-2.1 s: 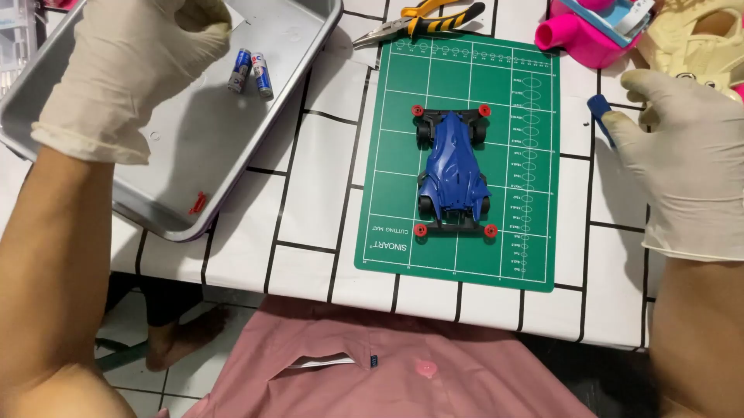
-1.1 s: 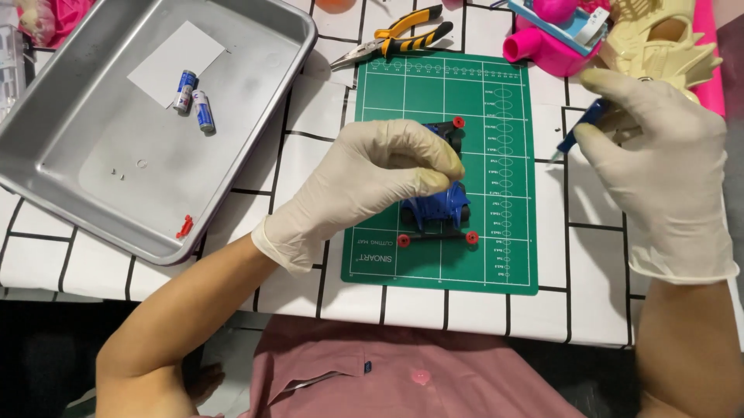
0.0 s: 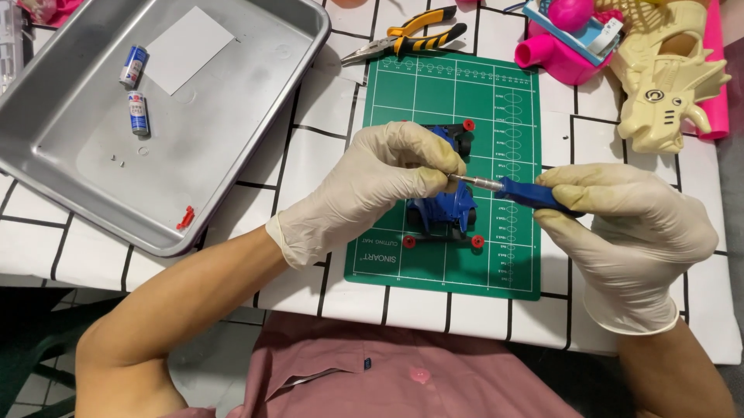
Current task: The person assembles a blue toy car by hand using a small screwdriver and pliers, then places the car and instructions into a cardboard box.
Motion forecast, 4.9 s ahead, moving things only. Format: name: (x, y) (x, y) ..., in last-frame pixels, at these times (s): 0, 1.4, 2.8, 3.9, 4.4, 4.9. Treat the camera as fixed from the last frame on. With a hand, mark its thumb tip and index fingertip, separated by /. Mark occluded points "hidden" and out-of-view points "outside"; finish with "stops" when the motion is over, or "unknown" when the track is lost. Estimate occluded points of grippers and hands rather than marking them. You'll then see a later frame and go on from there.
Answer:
blue-handled screwdriver: (521, 193) (518, 177) (506, 178) (555, 136) (531, 81) (517, 88)
tiny metal screw: (452, 175) (456, 166) (435, 171) (475, 143) (475, 113) (467, 122)
left hand: (446, 187)/(445, 168) (451, 169)/(449, 155) (469, 199)/(464, 145) (446, 142)/(447, 93) (454, 146)/(454, 104) (452, 151)/(454, 122)
right hand: (530, 206)/(569, 196) (532, 185)/(548, 165) (525, 184)/(545, 163) (556, 129)/(570, 117) (533, 71)/(540, 61) (522, 84)/(524, 64)

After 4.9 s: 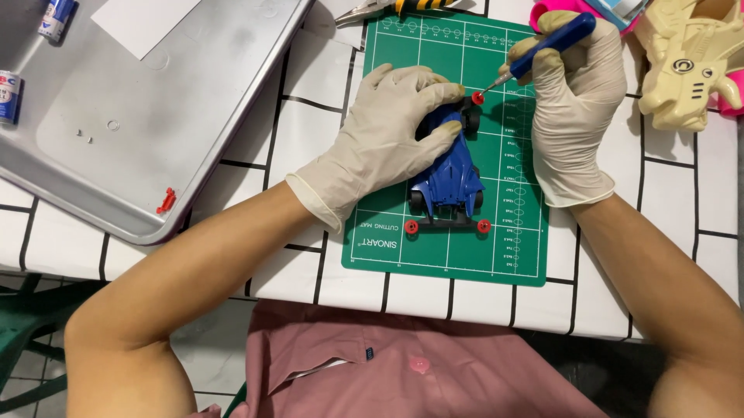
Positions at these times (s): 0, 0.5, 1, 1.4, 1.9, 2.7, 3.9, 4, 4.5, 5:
blue-handled screwdriver: (541, 53) (535, 55) (528, 57) (528, 57) (521, 64) (514, 58) (516, 62) stops
right hand: (548, 48)/(550, 25) (542, 47)/(540, 27) (517, 56)/(536, 31) (514, 51)/(569, 1) (536, 63)/(551, 5) (517, 52)/outside (526, 54)/(548, 2) (520, 58)/(547, 7) (536, 61)/(543, 8) (521, 60)/(542, 9)

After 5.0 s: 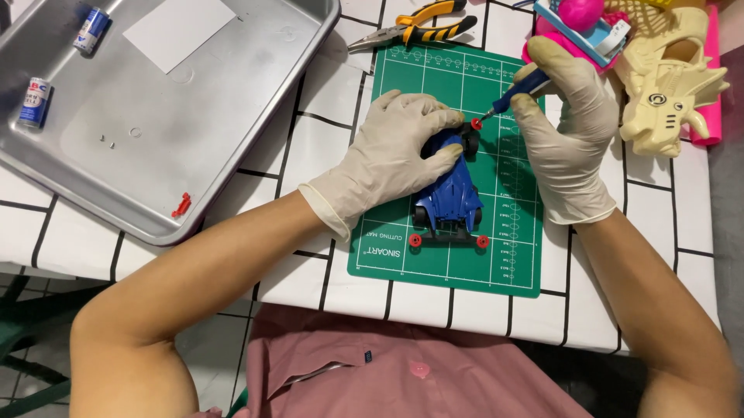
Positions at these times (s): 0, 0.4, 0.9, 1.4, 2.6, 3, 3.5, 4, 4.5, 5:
blue-handled screwdriver: (518, 93) (518, 95) (530, 94) (561, 79) (558, 79) (585, 120) (534, 147) (523, 155) (529, 155) (509, 79)
tiny metal screw: (102, 138) (102, 138) (102, 138) hidden hidden hidden (459, 149) (454, 149) (453, 145) (445, 117)
left hand: (461, 149)/(463, 118) (462, 149)/(463, 120) (463, 151)/(464, 118) (163, 90)/(181, 75) (158, 99)/(163, 87) (463, 133)/(471, 134) (447, 143)/(454, 149) (444, 144)/(451, 147) (443, 140)/(457, 138) (427, 130)/(410, 73)
right hand: (519, 88)/(537, 46) (526, 103)/(537, 46) (524, 95)/(556, 44) (562, 69)/(586, 32) (561, 70)/(586, 30) (586, 114)/(623, 91) (533, 157)/(571, 128) (517, 163)/(555, 144) (524, 168)/(561, 142) (503, 82)/(549, 21)

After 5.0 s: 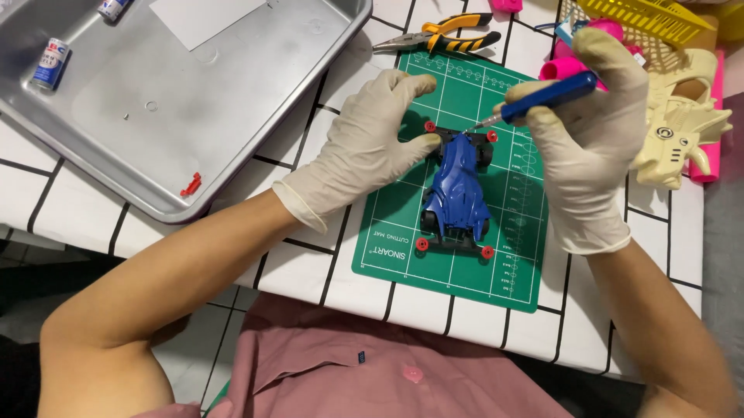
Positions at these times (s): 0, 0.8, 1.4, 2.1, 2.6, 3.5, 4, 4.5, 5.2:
blue-handled screwdriver: (537, 100) (466, 90) (460, 95) (458, 96) (457, 96) (451, 100) (446, 111) stops
tiny metal screw: (470, 130) (431, 125) (430, 125) (430, 125) (431, 126) (432, 127) (434, 131) stops
left hand: (444, 141)/(433, 83) (441, 152)/(422, 113) (440, 152)/(421, 115) (441, 151)/(423, 116) (425, 129)/(433, 114) (429, 123)/(432, 117) (429, 127)/(433, 122) stops
right hand: (531, 103)/(584, 49) (463, 93)/(484, 47) (460, 95)/(472, 55) (455, 97)/(465, 58) (460, 95)/(464, 56) (465, 82)/(455, 59) (453, 91)/(450, 76) (458, 88)/(449, 75) (459, 94)/(445, 76)

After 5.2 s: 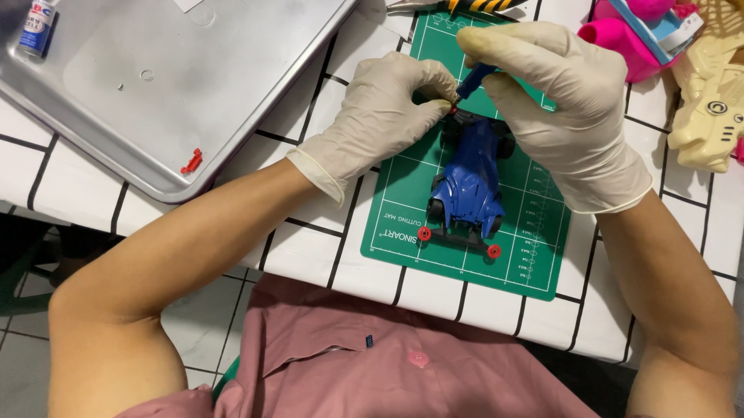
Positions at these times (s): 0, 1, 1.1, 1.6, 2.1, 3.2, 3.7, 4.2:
blue-handled screwdriver: (473, 80) (472, 81) (472, 82) (473, 80) (479, 75) (634, 81) (641, 101) (644, 101)
left hand: (448, 103)/(455, 96) (447, 103)/(455, 99) (445, 104)/(456, 100) (447, 104)/(453, 101) (446, 104)/(456, 99) (110, 69)/(116, 60) (121, 89)/(132, 90) (116, 80)/(125, 73)
right hand: (488, 61)/(473, 39) (465, 75)/(464, 37) (487, 69)/(467, 37) (478, 81)/(467, 30) (468, 69)/(473, 26) (662, 65)/(665, 23) (660, 84)/(624, 91) (661, 85)/(627, 90)

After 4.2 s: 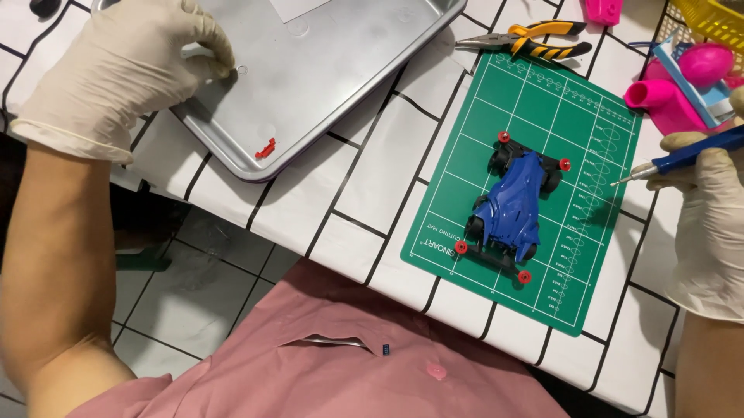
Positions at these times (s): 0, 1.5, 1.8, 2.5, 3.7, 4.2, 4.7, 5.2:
blue-handled screwdriver: (686, 156) (645, 238) (645, 243) (643, 246) (615, 253) (650, 252) (603, 266) (607, 238)
blue toy car: (515, 206) (515, 206) (515, 206) (515, 206) (515, 206) (515, 206) (522, 194) (529, 165)
tiny metal screw: hidden (574, 209) (571, 212) (571, 211) (556, 211) (559, 215) (542, 268) (547, 239)
left hand: (218, 69)/(227, 64) (563, 214)/(583, 190) (561, 214)/(582, 191) (564, 217)/(583, 190) (562, 217)/(585, 186) (561, 209)/(588, 183) (516, 245)/(543, 235) (532, 240)/(544, 214)
right hand: (705, 142)/(670, 144) (611, 231)/(670, 232) (614, 219)/(624, 222) (609, 224)/(626, 229) (641, 256)/(634, 238) (659, 248)/(720, 233) (583, 280)/(634, 247) (586, 250)/(638, 232)

